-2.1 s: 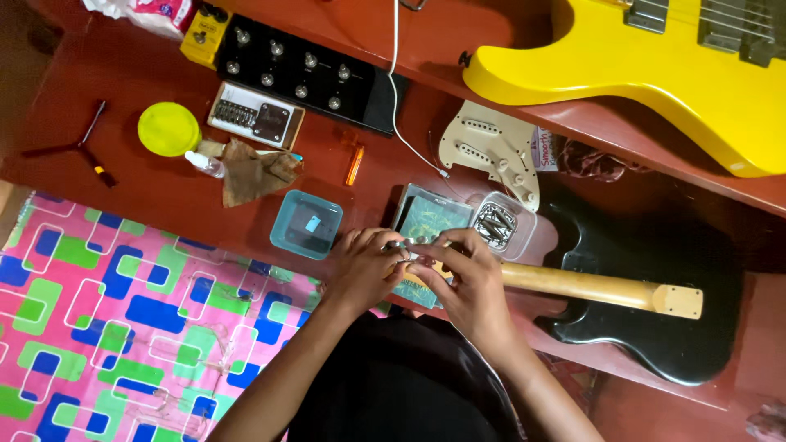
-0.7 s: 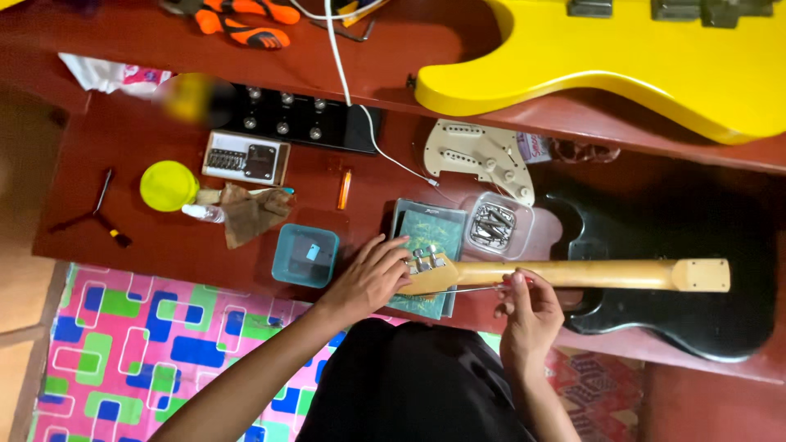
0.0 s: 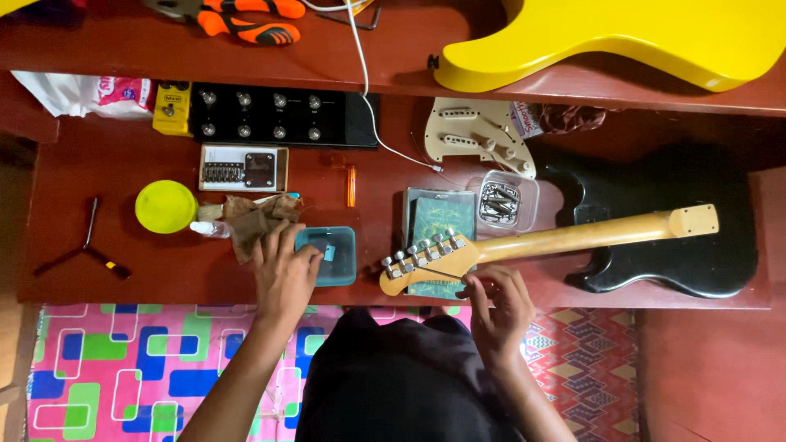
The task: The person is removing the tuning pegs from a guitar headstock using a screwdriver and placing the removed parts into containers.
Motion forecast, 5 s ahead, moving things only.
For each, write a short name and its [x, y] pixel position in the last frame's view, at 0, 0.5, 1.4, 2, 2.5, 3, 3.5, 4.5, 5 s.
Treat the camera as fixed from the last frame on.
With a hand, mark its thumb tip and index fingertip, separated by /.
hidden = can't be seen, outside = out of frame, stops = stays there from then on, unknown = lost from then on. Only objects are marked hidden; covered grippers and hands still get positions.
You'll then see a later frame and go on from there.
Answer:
wooden guitar neck with headstock: [550, 242] [546, 242] [553, 237] [553, 237] [553, 237] [553, 237] [553, 237] [565, 246] [569, 238]
thin red-handled screwdriver: [451, 276] [439, 280] [431, 268] [430, 269] [421, 267] [422, 257] [432, 263] [459, 272] [473, 285]
left hand: [321, 256]/[313, 256] [414, 268]/[413, 267] [425, 267]/[436, 261] [418, 276]/[427, 269] [437, 277]/[424, 265] [446, 263]/[441, 243] [447, 264]/[437, 254] [412, 282]/[413, 276] [417, 265]/[417, 264]
right hand: [472, 275]/[473, 274] [456, 278]/[462, 278] [426, 267]/[457, 248] [417, 271]/[440, 243] [413, 278]/[422, 261] [420, 260]/[419, 241] [436, 274]/[424, 252] [464, 263]/[460, 250] [507, 292]/[499, 286]

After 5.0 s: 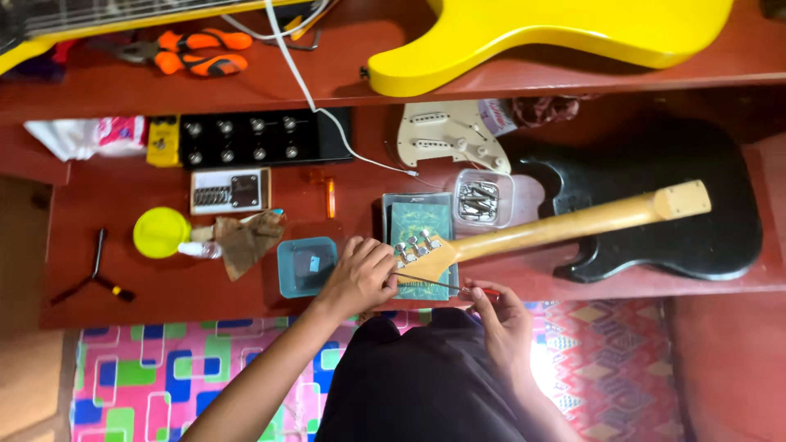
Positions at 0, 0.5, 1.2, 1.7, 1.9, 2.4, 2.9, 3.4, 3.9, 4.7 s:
wooden guitar neck with headstock: [540, 231] [540, 234] [513, 236] [515, 235] [518, 234] [524, 233] stops
thin red-handled screwdriver: [445, 286] [439, 297] [403, 293] [401, 292] [400, 290] [374, 277] [379, 282] [365, 274] stops
left hand: [390, 271]/[389, 269] [301, 266]/[296, 264] [376, 282]/[374, 288] [371, 278]/[369, 285] [373, 279]/[372, 282] [365, 285]/[372, 278] [372, 284]/[377, 275] [373, 274]/[356, 268] [371, 284]/[356, 269] [371, 282]/[371, 271]
right hand: [477, 290]/[472, 285] [482, 304]/[474, 299] [424, 298]/[423, 298] [423, 294]/[421, 291] [415, 288]/[415, 288] [386, 283]/[387, 263] [386, 280]/[395, 267] [369, 281]/[367, 264] [371, 279]/[372, 265] [378, 284]/[383, 250]

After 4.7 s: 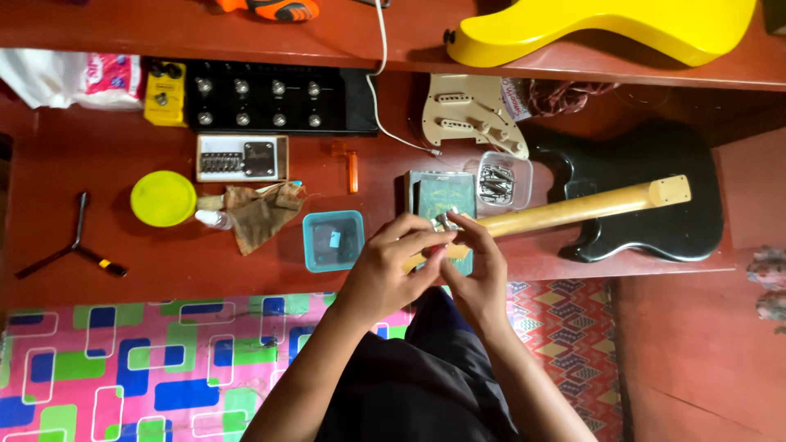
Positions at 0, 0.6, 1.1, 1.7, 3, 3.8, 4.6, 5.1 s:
wooden guitar neck with headstock: [544, 216] [544, 216] [544, 216] [562, 216] [568, 211] [560, 210] stops
thin red-handled screwdriver: [434, 250] [427, 249] [422, 244] [439, 237] [500, 298] [602, 226] [603, 175] [594, 174]
left hand: [447, 254]/[451, 243] [447, 254]/[430, 242] [451, 242]/[450, 228] [412, 261]/[416, 251] [327, 233]/[326, 233] [438, 270]/[444, 225] [443, 233]/[422, 224] [440, 224]/[419, 223]
right hand: [436, 259]/[446, 224] [415, 270]/[425, 244] [435, 244]/[427, 220] [445, 248]/[436, 225] [525, 239]/[508, 241] [531, 226]/[521, 207] [552, 236]/[544, 212] [547, 233]/[534, 209]

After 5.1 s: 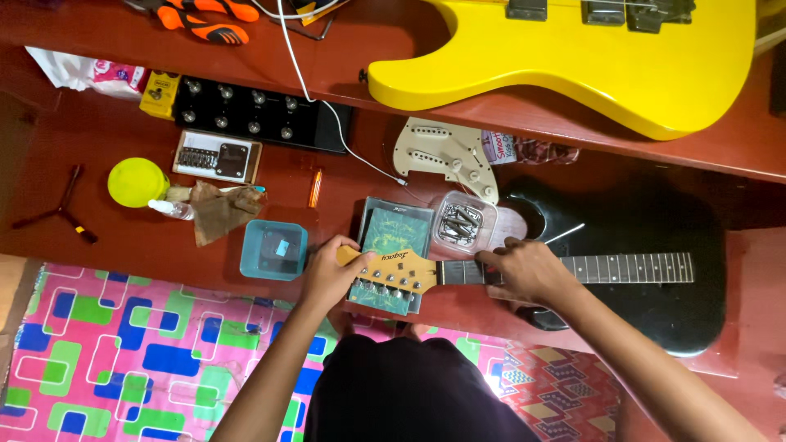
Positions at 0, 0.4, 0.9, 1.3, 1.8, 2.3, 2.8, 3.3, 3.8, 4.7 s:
wooden guitar neck with headstock: [516, 270] [521, 271] [531, 269] [532, 268] [525, 270] stops
thin red-handled screwdriver: [555, 237] [577, 257] [574, 260] [571, 263] [315, 242] [197, 254] [220, 225] [211, 238] stops
blue square plastic container: [274, 249] [274, 249] [274, 249] [274, 249] [274, 249] [274, 252] [296, 232] [273, 228] stops
black Y-shaped socket wrench: [61, 210] [61, 210] [61, 210] [61, 210] [61, 210] [61, 210] [61, 210] [62, 209] [32, 221] [452, 358]
left hand: [372, 257]/[356, 251] [351, 243]/[360, 243] [371, 255]/[367, 250] [364, 260]/[358, 254] [289, 276]/[295, 260] [165, 273]/[162, 273] [194, 232]/[192, 224] [80, 198]/[25, 211] [31, 228]/[21, 211] [411, 370]/[440, 330]
right hand: [491, 289]/[485, 261] [498, 289]/[493, 266] [516, 271]/[508, 262] [493, 270]/[492, 250] [329, 211]/[320, 218] [276, 246]/[284, 216] [307, 228]/[308, 208] [266, 219]/[276, 202] [255, 236]/[246, 223] [445, 369]/[430, 347]

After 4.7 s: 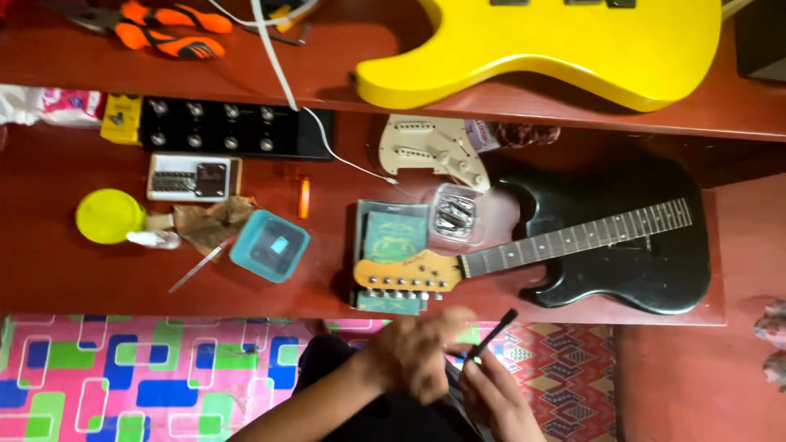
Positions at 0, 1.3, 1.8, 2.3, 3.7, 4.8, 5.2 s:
black Y-shaped socket wrench: [474, 352] [477, 313] [459, 279] [449, 285] [466, 287] [379, 206] [374, 205]
left hand: [442, 373]/[463, 327] [446, 249]/[431, 269] [429, 298]/[437, 289] [470, 313]/[479, 309] [468, 291]/[470, 283] [382, 205]/[366, 186] [377, 200]/[359, 184]
right hand: [468, 365]/[448, 345] [487, 293]/[478, 285] [466, 226]/[461, 224] [475, 305]/[481, 264] [529, 234]/[507, 233] [439, 291]/[447, 288] [446, 296]/[451, 289]

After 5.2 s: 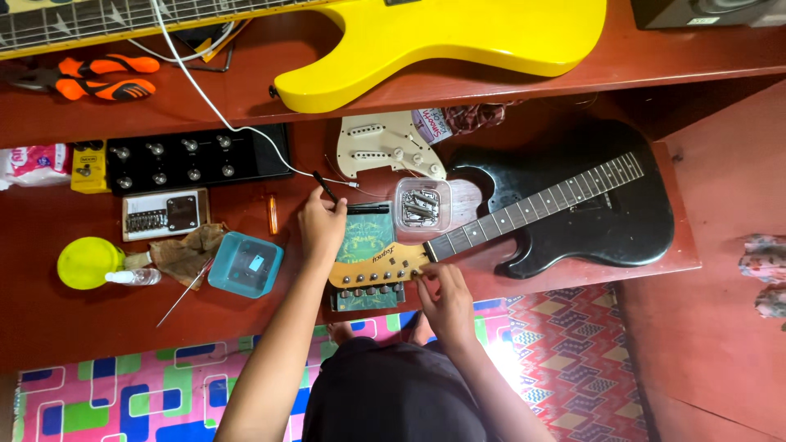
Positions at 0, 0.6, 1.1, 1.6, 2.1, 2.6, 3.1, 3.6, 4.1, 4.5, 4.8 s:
wooden guitar neck with headstock: [489, 227] [489, 224] [494, 225] [500, 223] [503, 221] [504, 222] [498, 223] [488, 229] [481, 231] [468, 228] [458, 236]
left hand: [341, 201]/[324, 189] [351, 203]/[345, 199] [398, 270]/[404, 263] [417, 276]/[418, 271] [421, 272]/[415, 270] [418, 274]/[419, 272] [416, 302]/[413, 311] [415, 278]/[422, 280] [403, 275]/[417, 274] [386, 282]/[401, 287] [368, 296]/[382, 291]
right hand: [418, 280]/[421, 271] [411, 286]/[410, 277] [416, 284]/[416, 276] [422, 276]/[419, 280] [422, 288]/[419, 285] [415, 289]/[413, 282] [417, 287]/[415, 288] [426, 291]/[437, 290] [420, 275]/[419, 273] [395, 275]/[396, 273] [381, 282]/[385, 277]

